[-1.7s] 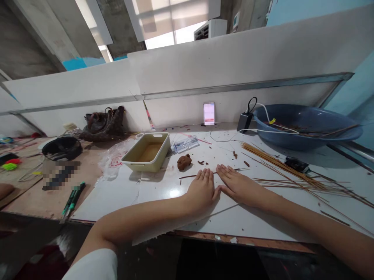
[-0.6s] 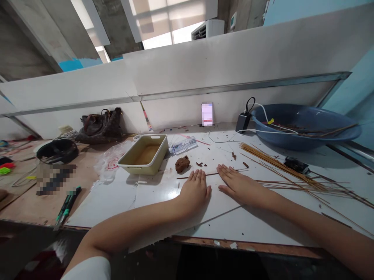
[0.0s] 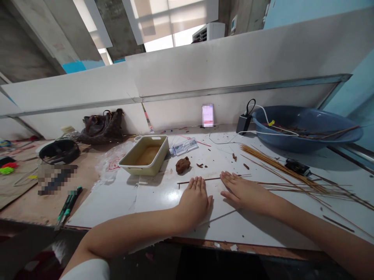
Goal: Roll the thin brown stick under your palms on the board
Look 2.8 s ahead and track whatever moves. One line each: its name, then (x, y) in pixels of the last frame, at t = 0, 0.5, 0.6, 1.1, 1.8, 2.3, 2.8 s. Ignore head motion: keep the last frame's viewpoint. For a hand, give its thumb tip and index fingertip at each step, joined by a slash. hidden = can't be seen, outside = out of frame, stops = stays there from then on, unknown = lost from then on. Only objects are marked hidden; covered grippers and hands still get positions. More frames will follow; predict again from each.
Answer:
left hand: (211, 194)/(204, 178) (210, 192)/(202, 177) (209, 188)/(201, 174) (209, 191)/(200, 176) (206, 189)/(198, 176) (205, 189)/(196, 175) (205, 196)/(196, 181)

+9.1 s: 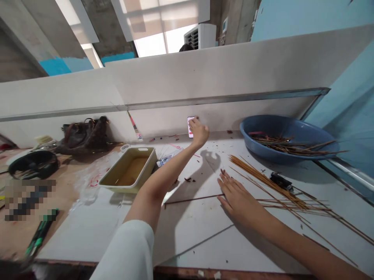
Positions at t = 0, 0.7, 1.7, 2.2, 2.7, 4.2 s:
left hand: (204, 127)/(200, 119) (199, 221)/(202, 201) (187, 212)/(186, 198) (183, 212)/(183, 199) (181, 214)/(179, 199) (175, 217)/(174, 201)
right hand: (219, 196)/(215, 178) (202, 225)/(202, 200) (203, 217)/(205, 194) (205, 216)/(205, 193) (206, 216)/(207, 193) (206, 219)/(207, 193)

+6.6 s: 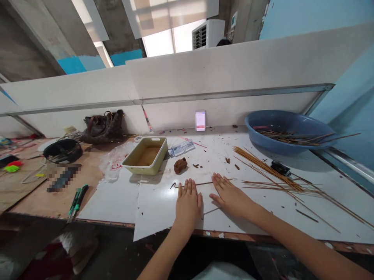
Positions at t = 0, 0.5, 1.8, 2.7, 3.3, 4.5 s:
thin brown coated stick: (206, 183) (206, 182) (206, 185) (207, 187) (207, 183) (208, 193)
left hand: (198, 194)/(195, 182) (195, 193)/(193, 182) (190, 198)/(189, 185) (188, 201)/(186, 187) (188, 196)/(186, 183) (204, 207)/(203, 191)
right hand: (210, 197)/(212, 180) (211, 196)/(211, 177) (216, 202)/(215, 181) (219, 203)/(218, 183) (218, 197)/(217, 179) (212, 211)/(211, 189)

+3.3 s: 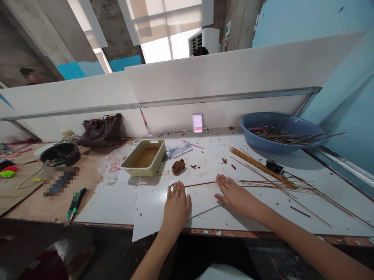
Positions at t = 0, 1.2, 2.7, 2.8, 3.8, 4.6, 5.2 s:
thin brown coated stick: (205, 183) (205, 192) (206, 192) (205, 192) (205, 193) stops
small bit of brown paste: (195, 166) (195, 166) (195, 166) (195, 166) (197, 165) (188, 194) hidden
left hand: (186, 196)/(184, 183) (201, 206)/(201, 191) (178, 205)/(179, 194) (175, 203)/(178, 194) (177, 202)/(180, 195) (186, 192)/(188, 197) (169, 184)/(170, 173)
right hand: (215, 196)/(214, 178) (210, 210)/(208, 188) (203, 172)/(202, 169) (199, 169)/(200, 167) (198, 164)/(197, 166) (191, 195)/(190, 197) (185, 196)/(185, 198)

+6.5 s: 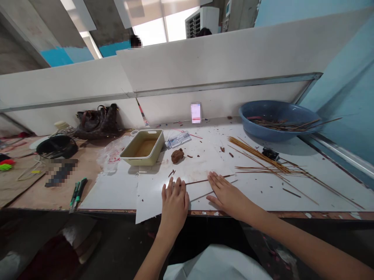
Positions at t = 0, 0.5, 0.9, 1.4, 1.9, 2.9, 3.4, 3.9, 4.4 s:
left hand: (185, 194)/(187, 182) (188, 188)/(187, 176) (187, 188)/(184, 178) (190, 191)/(188, 178) (191, 190)/(189, 175) (194, 192)/(191, 178) (194, 192)/(192, 177) (196, 187)/(192, 173) (195, 181)/(191, 169)
right hand: (208, 197)/(205, 177) (205, 193)/(205, 172) (205, 193)/(205, 171) (205, 194)/(206, 173) (204, 193)/(206, 173) (205, 195)/(206, 175) (204, 194)/(205, 173) (204, 191)/(205, 171) (202, 187)/(205, 168)

